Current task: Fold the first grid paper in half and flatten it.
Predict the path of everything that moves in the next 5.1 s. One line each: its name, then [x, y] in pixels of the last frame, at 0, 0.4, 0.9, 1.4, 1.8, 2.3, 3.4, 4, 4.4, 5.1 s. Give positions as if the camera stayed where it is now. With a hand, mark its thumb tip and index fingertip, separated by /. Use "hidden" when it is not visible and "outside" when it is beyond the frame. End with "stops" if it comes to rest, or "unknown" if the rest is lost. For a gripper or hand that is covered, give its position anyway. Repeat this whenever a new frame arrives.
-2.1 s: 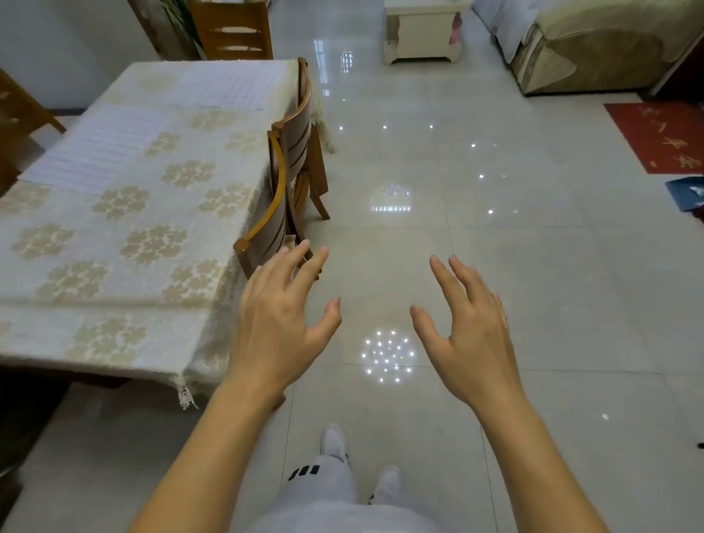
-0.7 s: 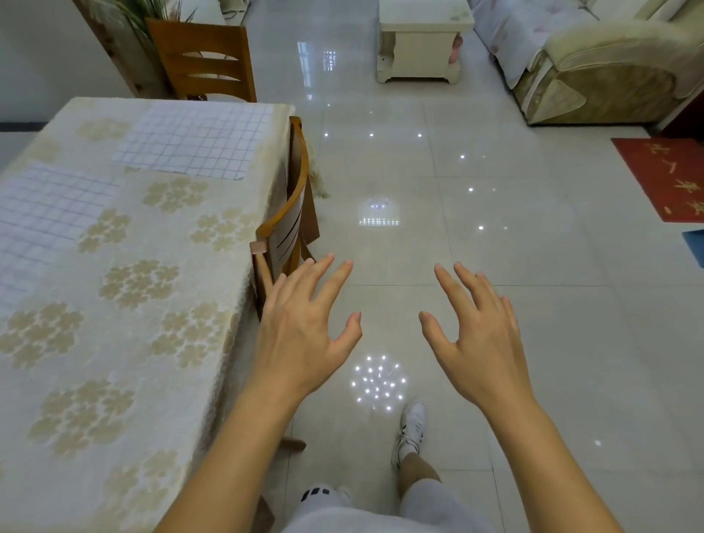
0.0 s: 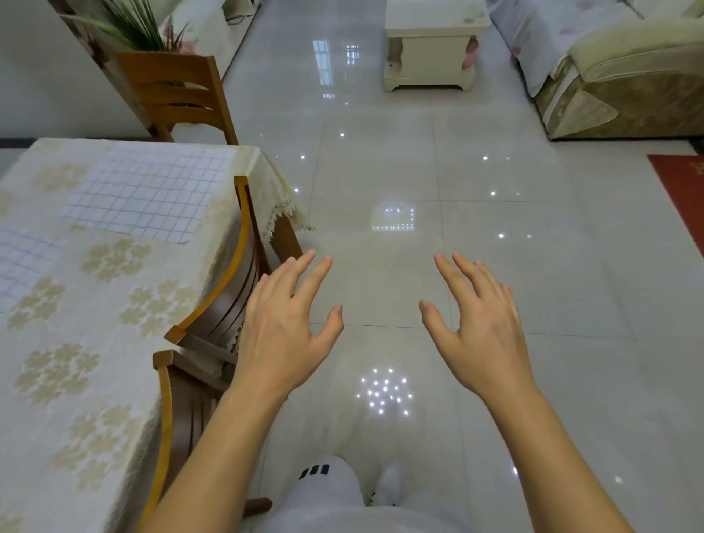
left hand: [336, 307]/[325, 258] [339, 229]/[329, 192] [313, 127]/[304, 102] [327, 96]/[318, 78] [364, 46]/[352, 31] [356, 36]/[341, 28] [218, 40]/[201, 45] [165, 60]/[146, 72] [174, 88]/[157, 100] [183, 141]/[168, 154]
right hand: [429, 304]/[442, 258] [413, 234]/[424, 198] [371, 109]/[380, 86] [375, 91]/[381, 69] [400, 39]/[401, 20] [378, 33]/[376, 16] [233, 40]/[221, 32] [161, 45]/[142, 47] [144, 66]/[122, 69] [157, 104]/[140, 117]

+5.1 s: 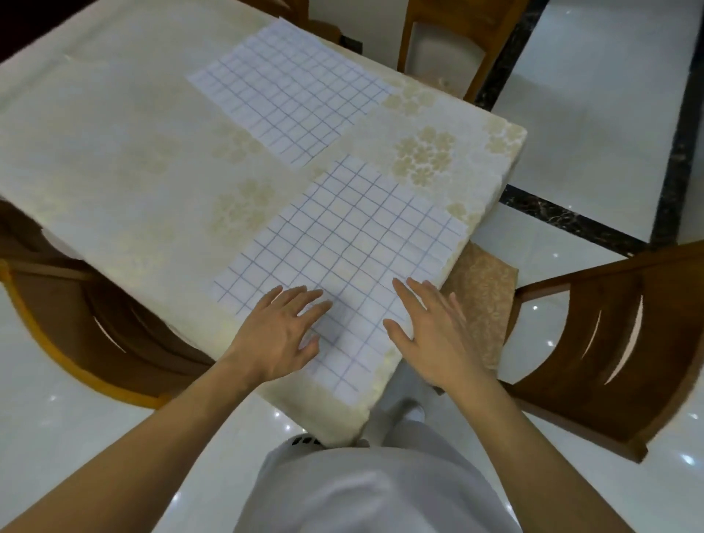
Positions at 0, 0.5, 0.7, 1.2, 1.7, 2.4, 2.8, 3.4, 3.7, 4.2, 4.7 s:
white grid-patterned paper: [341, 269] [341, 269] [341, 269] [341, 269] [346, 262] [327, 300] [334, 307] [344, 289] [346, 285] [341, 281] [340, 284]
left hand: [317, 340]/[322, 308] [252, 339]/[286, 311] [250, 335]/[280, 307] [256, 332]/[279, 312] [253, 319]/[278, 306] [235, 373]/[263, 345] [226, 375]/[246, 346] [286, 249]/[301, 235] [302, 228]/[313, 223] [306, 225]/[317, 212] [311, 251]/[318, 227]
right hand: [389, 319]/[397, 279] [316, 344]/[328, 308] [300, 348]/[311, 312] [291, 369]/[300, 335] [293, 365]/[303, 334] [344, 416]/[325, 377] [360, 408]/[349, 370] [392, 272]/[390, 253] [393, 244]/[394, 234] [387, 240]/[398, 224] [372, 262]/[392, 240]

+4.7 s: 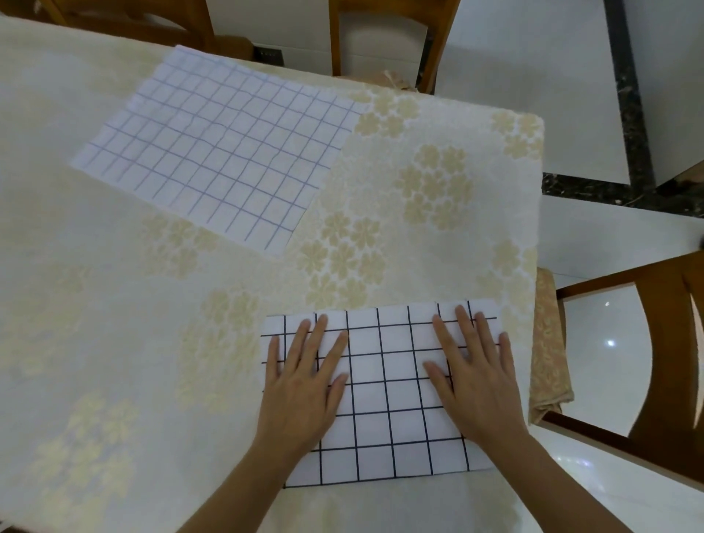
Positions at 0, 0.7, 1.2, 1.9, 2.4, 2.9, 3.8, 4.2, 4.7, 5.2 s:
white grid-patterned paper: [386, 392] [388, 391] [388, 392] [389, 398] [396, 413] [385, 397] [380, 400] [337, 422] [280, 445] [305, 425]
left hand: [340, 375]/[337, 334] [363, 405]/[356, 357] [352, 425]/[338, 377] [292, 430]/[267, 391] [264, 474]/[236, 456] [269, 455]/[249, 459] [265, 435]/[260, 439] [214, 456]/[199, 446] [163, 493]/[158, 484] [362, 481]/[351, 465]
right hand: [432, 365]/[444, 321] [419, 383]/[431, 335] [438, 414]/[453, 363] [419, 391]/[405, 345] [327, 369]/[292, 357] [273, 375]/[257, 378] [261, 385]/[263, 374] [225, 399]/[226, 395] [201, 381]/[184, 387] [382, 392]/[349, 398]

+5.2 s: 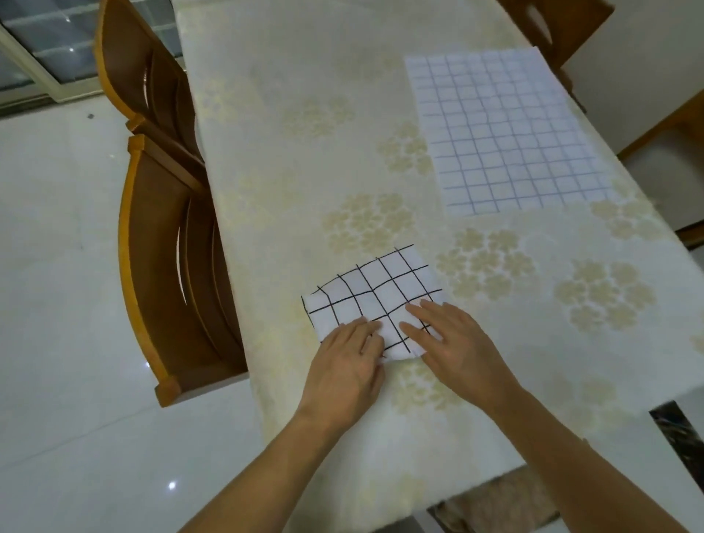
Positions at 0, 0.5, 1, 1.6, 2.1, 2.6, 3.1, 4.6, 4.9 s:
left hand: [372, 363]/[375, 350] [354, 339]/[351, 306] [353, 340]/[350, 312] [293, 307]/[303, 290] [312, 300]/[308, 295] [299, 296]/[297, 290] [364, 311]/[347, 276] [387, 326]/[400, 300] [412, 263]/[426, 259]
right hand: [427, 347]/[408, 325] [413, 342]/[414, 310] [408, 314]/[409, 292] [351, 282]/[340, 273] [349, 283]/[347, 279] [351, 281]/[349, 276] [372, 286]/[375, 251] [421, 308]/[447, 279] [455, 325]/[468, 309]

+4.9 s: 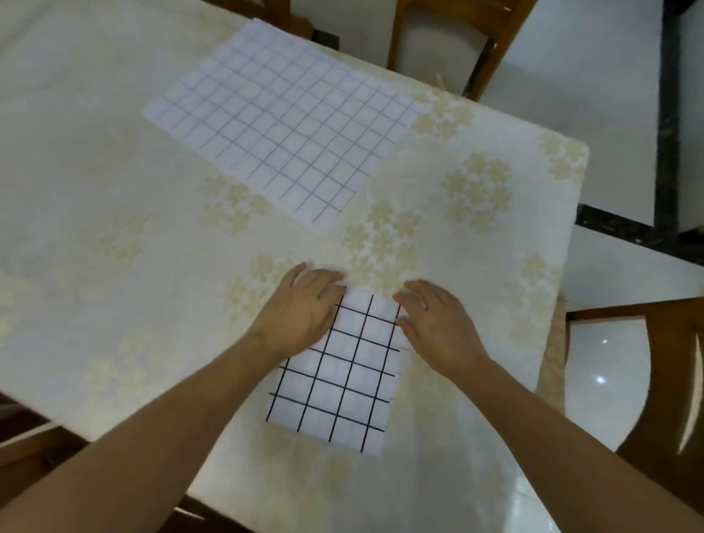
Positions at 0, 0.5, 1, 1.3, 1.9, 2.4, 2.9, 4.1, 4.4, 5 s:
white grid-patterned paper: [341, 368] [343, 365] [346, 357] [360, 339] [390, 316] [379, 315] [376, 314] [381, 312] stops
left hand: [330, 309]/[337, 291] [341, 298]/[346, 282] [345, 293]/[353, 276] [361, 277]/[367, 269] [365, 285]/[375, 277] [353, 345]/[355, 330] [371, 315]/[379, 277] [334, 289]/[321, 270] [328, 302]/[317, 305] [335, 303]/[328, 299]
right hand: [407, 321]/[404, 300] [382, 313]/[395, 296] [386, 309]/[389, 297] [396, 290]/[396, 277] [424, 302]/[412, 280] [404, 362]/[397, 336] [377, 312]/[397, 283] [435, 322]/[456, 305] [425, 322]/[439, 332] [429, 318]/[431, 330]

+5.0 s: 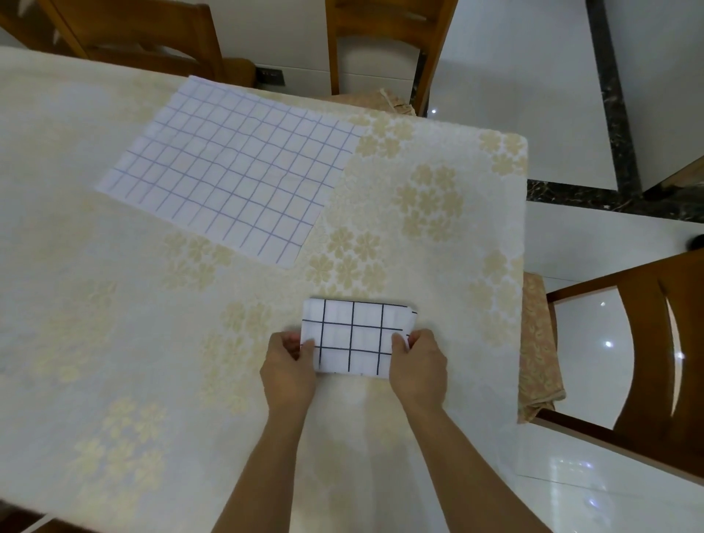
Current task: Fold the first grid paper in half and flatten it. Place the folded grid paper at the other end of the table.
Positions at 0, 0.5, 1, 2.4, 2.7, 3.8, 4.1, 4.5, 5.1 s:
white grid-patterned paper: [356, 337] [368, 342] [432, 401] outside outside outside outside outside outside
left hand: [307, 339]/[299, 338] [296, 336]/[311, 355] [331, 368]/[344, 404] outside outside unknown
right hand: [401, 336]/[406, 347] [422, 331]/[417, 321] [513, 355]/[510, 398] outside outside outside outside outside outside

